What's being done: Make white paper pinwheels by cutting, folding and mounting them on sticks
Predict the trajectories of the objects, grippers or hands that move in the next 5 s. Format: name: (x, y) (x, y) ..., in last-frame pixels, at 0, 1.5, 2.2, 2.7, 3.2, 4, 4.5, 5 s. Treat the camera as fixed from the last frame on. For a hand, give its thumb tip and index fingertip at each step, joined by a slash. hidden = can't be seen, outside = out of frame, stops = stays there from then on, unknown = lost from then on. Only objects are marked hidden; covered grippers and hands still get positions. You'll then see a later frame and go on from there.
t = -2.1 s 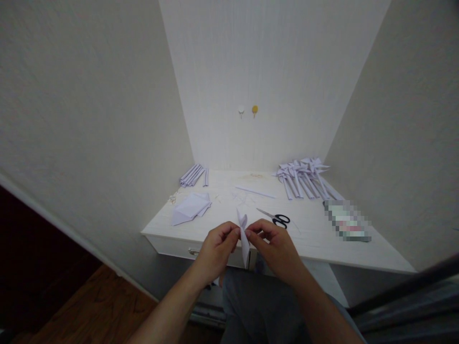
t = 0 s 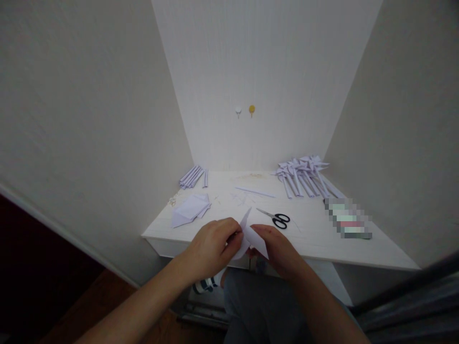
white paper pinwheel head: (249, 236) (246, 240) (257, 227) (261, 222) (265, 218) (253, 224) stops
rolled white paper stick: (206, 179) (206, 179) (206, 179) (210, 175) (201, 195) (232, 236) (220, 229) (195, 270)
left hand: (241, 236)/(239, 244) (236, 242)/(234, 249) (214, 199)/(213, 203) (211, 178)/(208, 175) (204, 188)/(202, 193) (225, 251)/(228, 251) (220, 247)/(221, 249) (208, 235)/(215, 225)
right hand: (248, 233)/(247, 247) (241, 243)/(239, 246) (254, 230)/(247, 233) unknown

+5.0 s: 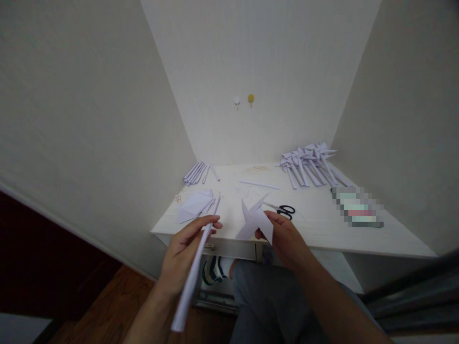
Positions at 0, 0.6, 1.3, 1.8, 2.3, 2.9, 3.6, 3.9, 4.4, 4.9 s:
white paper pinwheel head: (255, 219) (255, 224) (251, 236) (253, 236) (257, 226) (258, 224) (257, 226) (256, 229) (253, 233) (250, 237)
rolled white paper stick: (196, 265) (213, 233) (215, 247) (210, 252) (198, 225) (208, 223) (212, 245) (209, 246) (212, 251) (225, 249)
left hand: (210, 230)/(217, 221) (219, 235)/(222, 219) (220, 244)/(228, 246) (222, 245)/(224, 244) (204, 247)/(209, 234) (204, 238)/(217, 231) (211, 249)/(221, 243) (208, 250)/(219, 242) (212, 249)/(224, 251) (221, 252)/(228, 238)
right hand: (256, 218)/(253, 224) (256, 221)/(252, 227) (251, 232)/(248, 239) (254, 231)/(248, 234) (258, 224)/(255, 227) (258, 224)/(256, 227) (258, 225)/(256, 229) (257, 227)/(253, 229) (254, 228)/(252, 233) (249, 233)/(248, 240)

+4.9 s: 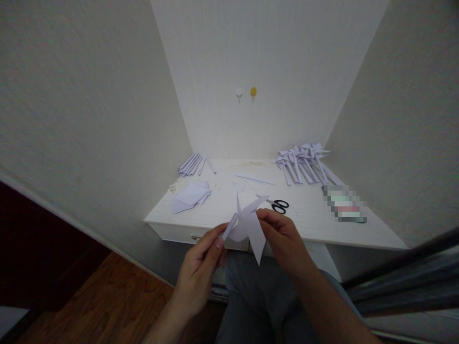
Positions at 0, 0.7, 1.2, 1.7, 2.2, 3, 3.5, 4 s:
white paper pinwheel head: (250, 224) (248, 224) (249, 223) (249, 221) (246, 223) (244, 231) (244, 235) (245, 234)
rolled white paper stick: (226, 235) (230, 233) (229, 233) (230, 232) (230, 234) (226, 243) (226, 249) (226, 249)
left hand: (221, 238)/(227, 226) (223, 239)/(228, 226) (222, 239)/(227, 226) (224, 240)/(227, 225) (228, 237)/(231, 223) (230, 226)/(234, 223) (231, 231)/(234, 230) (232, 229)/(234, 230)
right hand: (249, 220)/(249, 226) (248, 223)/(249, 229) (250, 219)/(250, 229) (250, 219)/(251, 229) (247, 219)/(250, 229) (242, 225)/(243, 234) stops

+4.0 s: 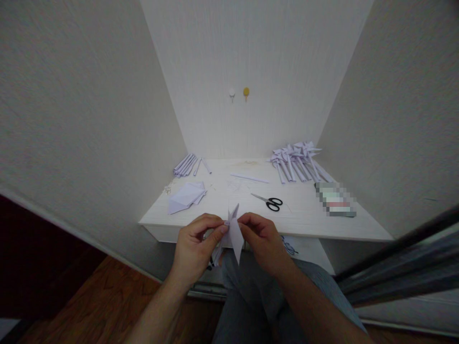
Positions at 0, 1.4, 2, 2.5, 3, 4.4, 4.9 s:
white paper pinwheel head: (235, 230) (207, 185) (295, 146) (301, 148) (295, 148) hidden hidden
rolled white paper stick: (219, 247) (231, 223) (306, 169) (307, 166) hidden hidden hidden
white paper sheet: (186, 197) (186, 197) (186, 197) (186, 197) (186, 197) (188, 194) (191, 171)
left hand: (226, 227)/(228, 228) (214, 192)/(218, 194) (238, 203)/(238, 202) (239, 202)/(238, 202) (237, 205)/(237, 204) (191, 201)/(187, 200) (179, 172)/(180, 175)
right hand: (233, 225)/(235, 232) (239, 244)/(237, 257) (303, 175)/(308, 172) (301, 172)/(307, 169) (260, 181)/(260, 181) (233, 198)/(231, 200) (232, 196)/(230, 196)

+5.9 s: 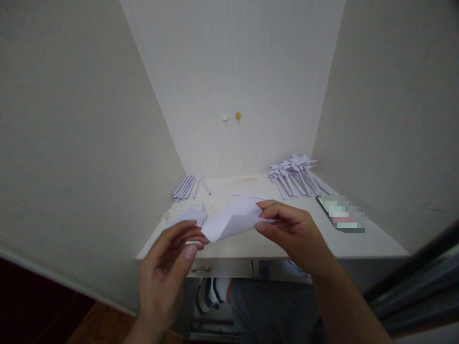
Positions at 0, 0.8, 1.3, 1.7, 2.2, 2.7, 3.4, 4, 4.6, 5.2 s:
white paper sheet: (233, 219) (227, 249) (231, 242) (231, 244) (230, 245) (230, 244) (234, 246) (239, 242) (239, 239) (241, 242)
left hand: (194, 241)/(195, 222) (222, 237)/(219, 236) (224, 241)/(220, 239) (218, 239)/(220, 243) (222, 241)/(219, 242) (224, 242)/(222, 241) (226, 246)/(222, 242) (224, 239)/(217, 241) (220, 240)/(217, 236) (220, 242)/(217, 240)
right hand: (256, 226)/(259, 227) (245, 244)/(249, 245) (243, 233)/(249, 231) (243, 234)/(250, 231) (243, 236)/(249, 235) (242, 236)/(250, 232) (245, 237)/(247, 242) (246, 234)/(246, 236) stops

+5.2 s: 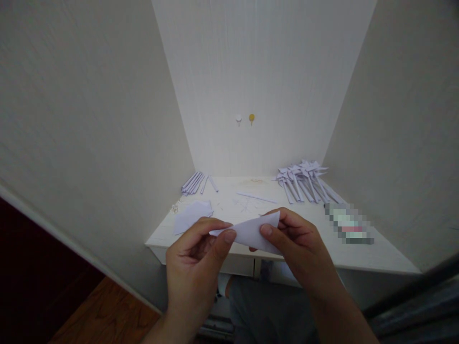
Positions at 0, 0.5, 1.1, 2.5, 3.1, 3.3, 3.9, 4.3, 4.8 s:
left hand: (233, 230)/(231, 228) (227, 233)/(228, 230) (238, 239)/(237, 234) (240, 237)/(239, 245) (230, 233)/(234, 243) (230, 234)/(234, 244) (228, 231)/(233, 243) (225, 231)/(232, 245) (235, 233)/(236, 251)
right hand: (258, 226)/(258, 229) (263, 224)/(263, 228) (257, 236)/(259, 235) (249, 241)/(248, 243) (251, 238)/(248, 241) (250, 239)/(247, 243) (250, 239)/(247, 244) (250, 238)/(247, 244) (248, 236)/(247, 239)

